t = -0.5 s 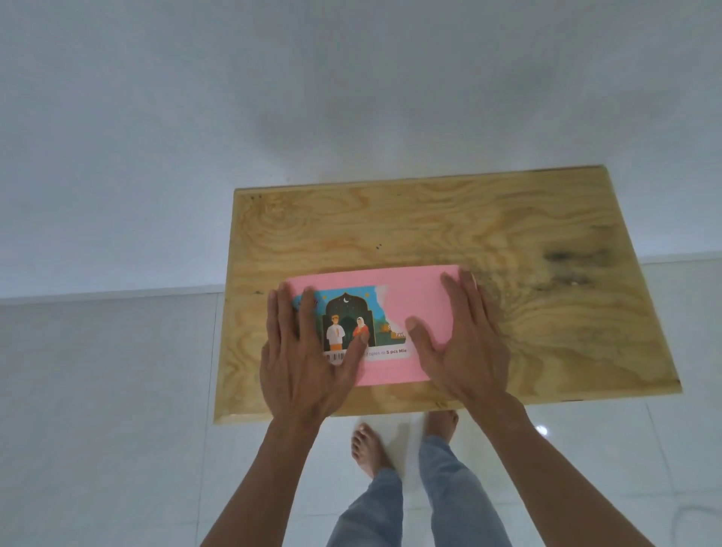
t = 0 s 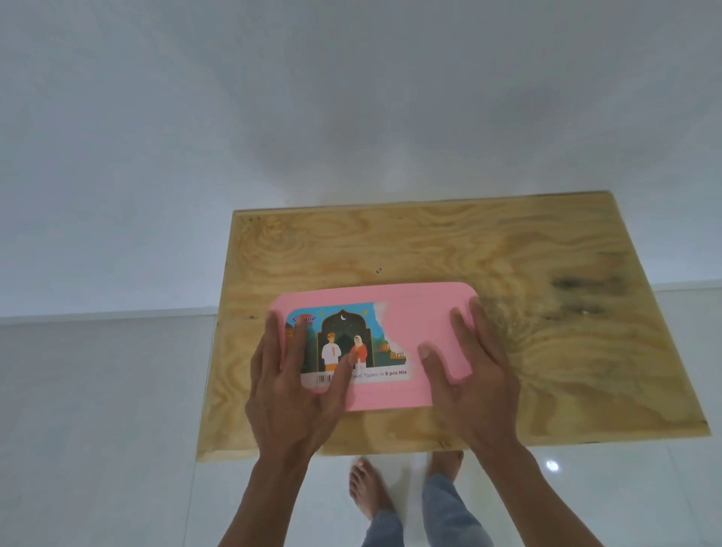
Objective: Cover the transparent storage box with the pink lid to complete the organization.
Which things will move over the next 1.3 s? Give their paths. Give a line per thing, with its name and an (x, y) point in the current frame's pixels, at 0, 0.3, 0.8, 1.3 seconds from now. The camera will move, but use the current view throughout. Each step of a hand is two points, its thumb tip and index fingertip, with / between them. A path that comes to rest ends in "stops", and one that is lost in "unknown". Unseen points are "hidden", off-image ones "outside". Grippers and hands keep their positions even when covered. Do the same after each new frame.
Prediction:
pink-lidded storage box with picture label: (376, 347) (379, 266) (387, 218) (387, 216)
left hand: (355, 355)/(309, 319) (357, 267)/(311, 236) (365, 219)/(324, 196) (350, 210)/(316, 179)
right hand: (429, 348)/(455, 314) (429, 266)/(453, 239) (429, 217)/(451, 196) (429, 211)/(451, 175)

